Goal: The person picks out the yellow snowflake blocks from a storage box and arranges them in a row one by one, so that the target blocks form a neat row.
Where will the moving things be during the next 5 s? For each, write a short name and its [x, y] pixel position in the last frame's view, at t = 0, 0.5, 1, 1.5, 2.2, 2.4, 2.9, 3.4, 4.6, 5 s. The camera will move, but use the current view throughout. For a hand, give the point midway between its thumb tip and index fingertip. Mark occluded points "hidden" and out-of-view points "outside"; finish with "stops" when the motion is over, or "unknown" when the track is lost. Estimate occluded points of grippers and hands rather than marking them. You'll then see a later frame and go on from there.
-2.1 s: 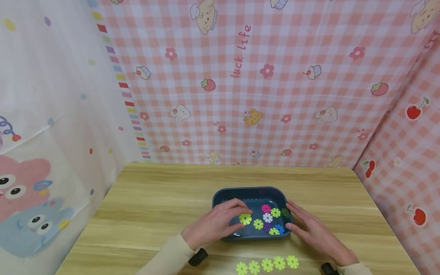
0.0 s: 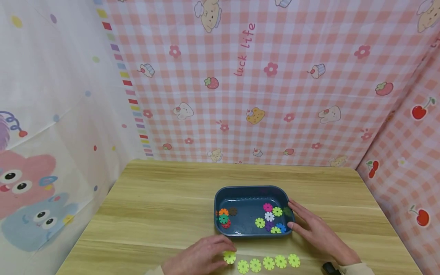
left hand: [232, 254] [231, 259] [232, 260] [232, 262] [236, 258] [239, 248] [249, 214] [262, 203] [259, 217] [258, 219]

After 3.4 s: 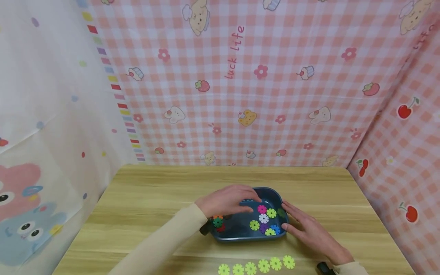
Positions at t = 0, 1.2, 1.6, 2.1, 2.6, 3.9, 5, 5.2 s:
yellow snowflake block: [254, 225] [254, 225] [254, 225] [252, 225] [253, 216] [237, 214] [213, 263] [210, 269]
left hand: [255, 205] [253, 219] [252, 221] [249, 221] [251, 212] [236, 207] [212, 252] [209, 258]

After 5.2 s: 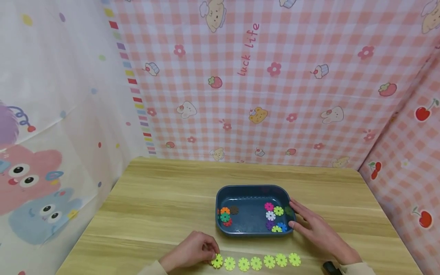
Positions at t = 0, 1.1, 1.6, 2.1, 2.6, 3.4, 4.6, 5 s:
yellow snowflake block: [277, 229] [277, 229] [277, 229] [277, 229] [277, 229] [275, 229] [270, 219] [270, 215]
left hand: [216, 251] [224, 245] [254, 219] [272, 216] [273, 222] [272, 226] [268, 217] [268, 213]

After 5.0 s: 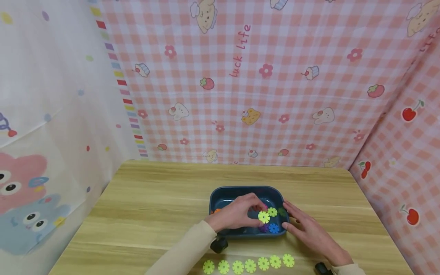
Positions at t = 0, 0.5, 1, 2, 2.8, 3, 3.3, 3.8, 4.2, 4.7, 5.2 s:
yellow snowflake block: [264, 217] [252, 217] [234, 223] [207, 235] [195, 250] [194, 253] [195, 260] [194, 262] stops
left hand: [261, 214] [250, 215] [235, 220] [209, 232] [198, 244] [198, 247] [199, 253] [198, 257] [198, 258] [198, 256] [202, 238]

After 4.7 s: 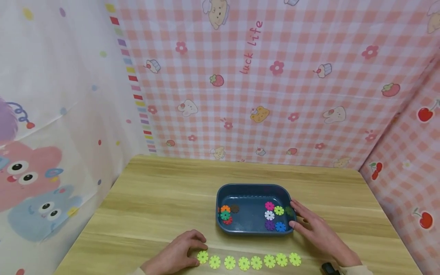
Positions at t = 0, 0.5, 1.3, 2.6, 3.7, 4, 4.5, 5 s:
yellow snowflake block: [279, 210] [279, 210] [279, 210] [279, 210] [280, 211] [280, 212] [278, 206] [276, 200]
left hand: [205, 252] [209, 234] [242, 198] [279, 203] [279, 209] [279, 209] [279, 205] [277, 199]

